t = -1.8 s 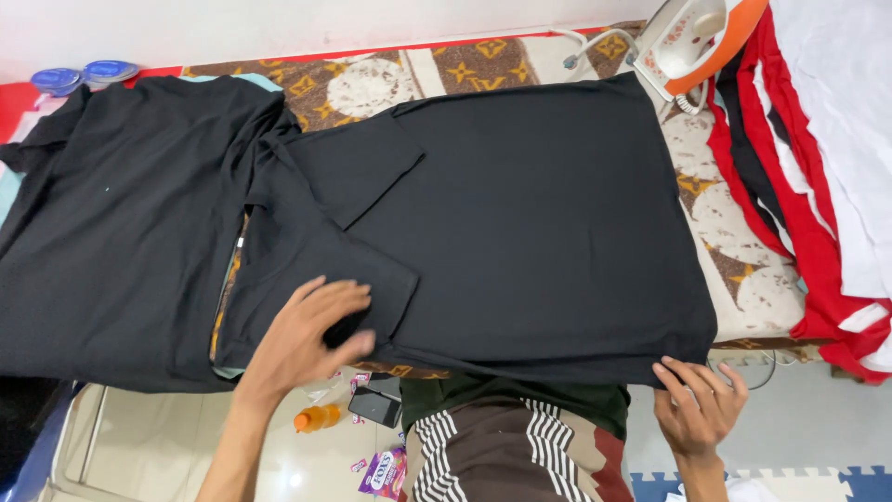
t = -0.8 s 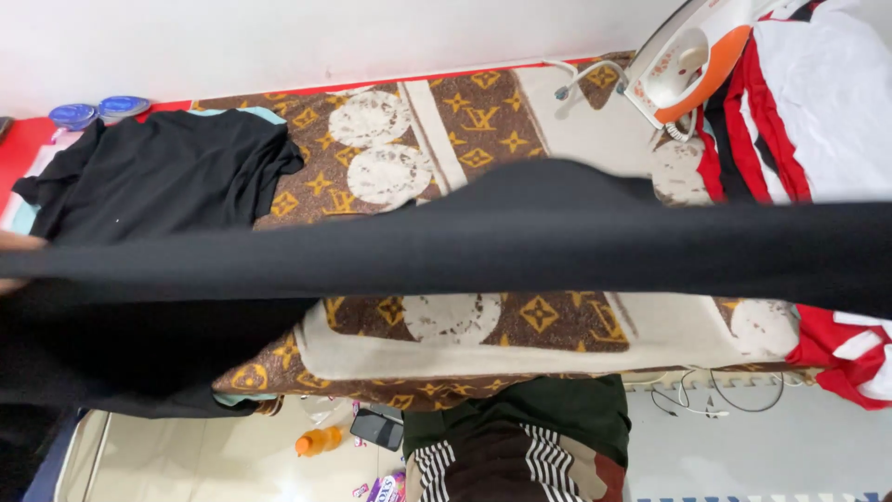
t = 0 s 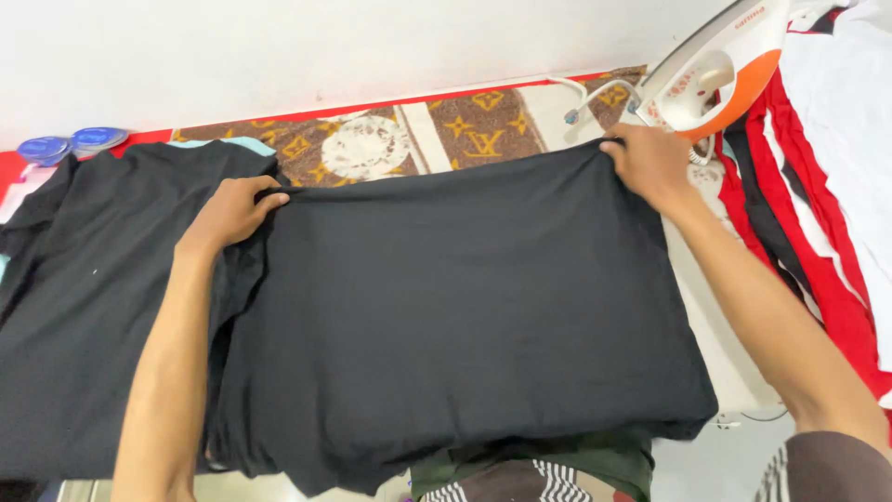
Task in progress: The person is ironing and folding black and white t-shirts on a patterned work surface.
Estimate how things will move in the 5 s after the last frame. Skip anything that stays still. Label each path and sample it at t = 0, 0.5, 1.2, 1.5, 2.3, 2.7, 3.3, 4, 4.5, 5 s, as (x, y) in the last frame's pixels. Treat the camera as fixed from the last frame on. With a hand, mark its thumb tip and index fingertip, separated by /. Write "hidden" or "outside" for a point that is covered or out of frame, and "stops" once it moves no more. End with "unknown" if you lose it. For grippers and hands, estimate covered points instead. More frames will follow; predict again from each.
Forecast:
black t-shirt: (463, 314) (467, 299) (471, 298) (471, 298) (471, 298) (476, 301) (472, 296) (479, 293) (475, 298) (471, 302)
white and orange clothes iron: (714, 72) (714, 72) (714, 72) (714, 72) (714, 72) (714, 72) (714, 72) (714, 72) (681, 98) (549, 202)
left hand: (282, 193)/(283, 191) (297, 171)/(289, 166) (253, 292)/(220, 287) (230, 349)/(208, 361) (345, 211)/(333, 193) (368, 170)/(361, 170) (346, 164)/(338, 163) stops
right hand: (607, 143)/(608, 136) (591, 122)/(594, 118) (638, 290)/(664, 248) (699, 324)/(705, 295) (594, 193)/(597, 162) (580, 129)/(586, 112) (579, 135)/(591, 116) (728, 67)/(792, 59) (679, 96)/(692, 86) (520, 198)/(544, 171)

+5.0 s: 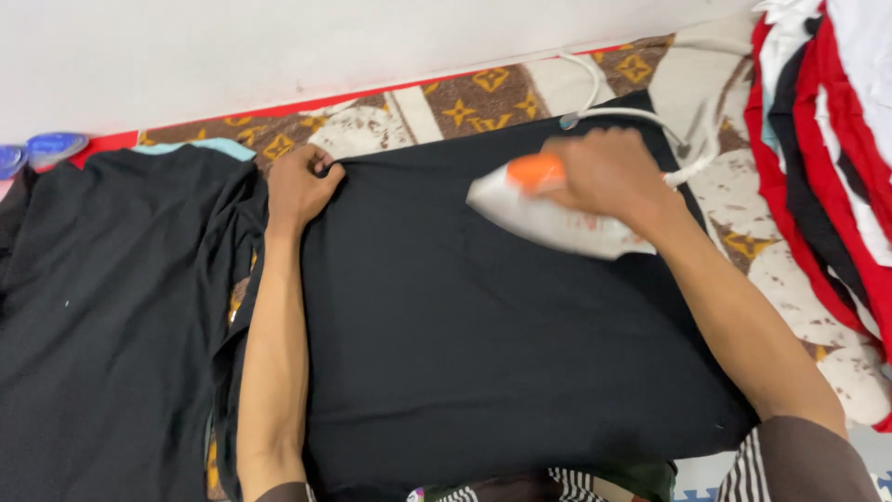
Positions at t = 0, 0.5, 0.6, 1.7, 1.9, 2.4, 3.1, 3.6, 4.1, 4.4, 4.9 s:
white and orange clothes iron: (569, 209) (553, 167) (568, 134) (482, 185) (443, 174) (424, 171) (614, 301) (549, 247) (519, 230) (485, 274) (429, 206)
left hand: (339, 172)/(331, 172) (335, 167)/(328, 176) (335, 165)/(329, 175) (333, 168)/(329, 170) (326, 161)/(331, 167) (338, 162)/(329, 167) (340, 160)/(330, 165) (340, 157)/(329, 162) (339, 158)/(328, 162) (301, 158)/(289, 181) (287, 169)/(273, 182)
right hand: (536, 207)/(562, 173) (512, 156)/(532, 123) (522, 106)/(557, 80) (449, 190)/(475, 165) (397, 169)/(425, 135) (376, 162)/(401, 125) (594, 333)/(611, 302) (514, 259)/(540, 228) (475, 221)/(514, 193) (459, 295)/(486, 263) (382, 210)/(412, 178)

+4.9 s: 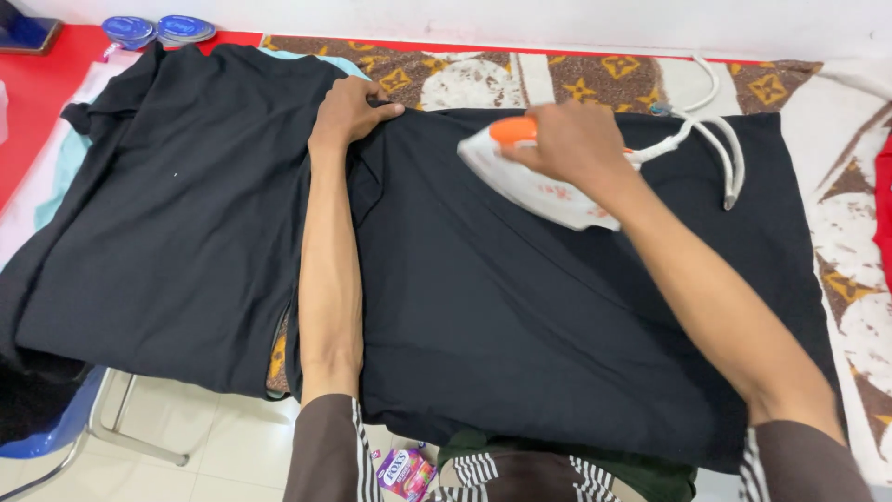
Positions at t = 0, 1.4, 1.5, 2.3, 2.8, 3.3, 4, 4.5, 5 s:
white and orange clothes iron: (541, 170) (423, 136) (422, 134) (478, 168) (586, 193) (762, 170) (728, 195) (745, 182) (765, 382)
left hand: (401, 104)/(383, 114) (347, 95)/(332, 107) (347, 98)/(333, 100) (338, 92)/(331, 94) (436, 82)/(438, 63) (536, 136)/(535, 100) (537, 137)/(529, 94) (538, 138)/(532, 96) (524, 142)/(517, 96)
right hand: (498, 161)/(532, 138) (375, 131)/(398, 90) (372, 122)/(397, 83) (432, 153)/(467, 136) (550, 175)/(587, 150) (729, 145)/(791, 154) (692, 179)/(735, 157) (705, 170)/(741, 172) (734, 397)/(743, 369)

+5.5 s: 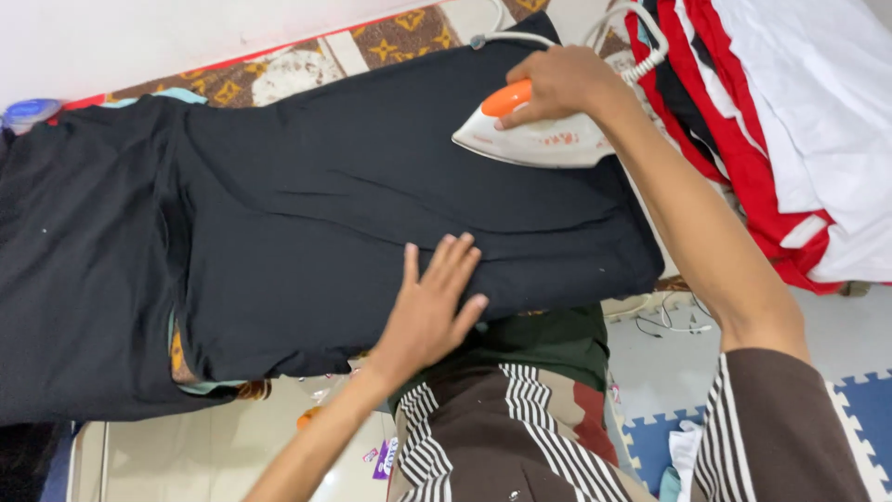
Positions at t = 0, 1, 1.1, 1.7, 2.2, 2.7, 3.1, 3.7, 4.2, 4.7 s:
white and orange clothes iron: (537, 128) (537, 140) (545, 169) (585, 196) (578, 236) (554, 215) (536, 214) (478, 173) (445, 230) (392, 235)
left hand: (484, 297)/(478, 249) (597, 326)/(625, 306) (599, 352)/(619, 333) (470, 321)/(505, 344) (399, 356)/(435, 355) (197, 335)/(184, 335) (157, 359)/(172, 363) (171, 357)/(176, 362) stops
right hand: (497, 128)/(519, 89) (499, 143)/(533, 124) (510, 174)/(534, 153) (547, 193)/(567, 169) (557, 253)/(575, 228) (512, 208)/(556, 193) (493, 206)/(526, 187) (435, 160)/(461, 135) (416, 241)/(422, 209) (368, 247)/(381, 216)

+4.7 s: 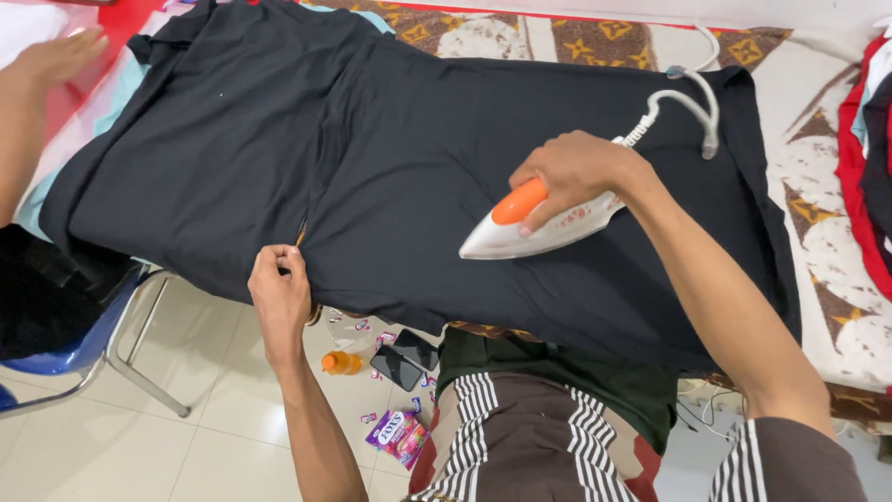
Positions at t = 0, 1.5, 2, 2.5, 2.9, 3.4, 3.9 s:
white and orange clothes iron: (544, 219) (402, 191) (384, 207) (408, 221) (462, 176) (489, 158) (494, 206)
left hand: (288, 251)/(295, 257) (286, 251)/(294, 257) (298, 294)/(307, 299) (292, 298)/(295, 299) (340, 302)/(319, 286) (455, 304)/(453, 307) (434, 324)/(432, 326)
right hand: (520, 221)/(536, 197) (368, 200)/(391, 173) (336, 211)/(361, 181) (372, 234)/(377, 202) (424, 176)/(449, 158) (447, 153)/(475, 137) (463, 213)/(476, 192)

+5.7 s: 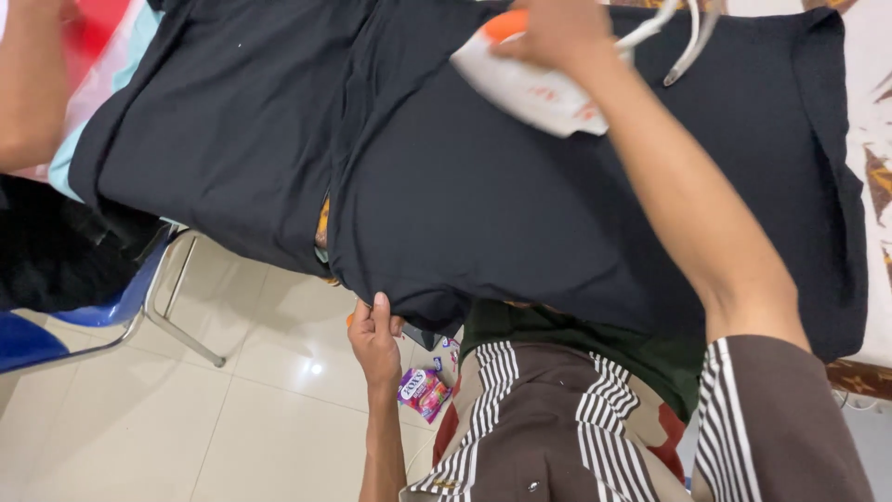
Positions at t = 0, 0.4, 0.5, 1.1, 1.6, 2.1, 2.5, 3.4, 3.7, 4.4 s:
black t-shirt: (578, 170) (556, 163) (556, 167) (576, 160) (576, 160) (575, 161) (572, 151) (569, 140) (562, 142) (577, 150)
white and orange clothes iron: hidden (652, 82) (645, 121) (671, 249) (632, 114) (555, 51) (478, 18) (441, 29) (438, 52) (547, 14)
left hand: (379, 297)/(392, 292) (381, 292)/(387, 293) (380, 289)/(375, 296) (383, 278)/(362, 269) (385, 76)/(369, 61) (371, 5)/(368, 25) (371, 3)/(370, 26) (363, 43)/(347, 61) (351, 47)/(344, 61) (355, 44)/(346, 62)

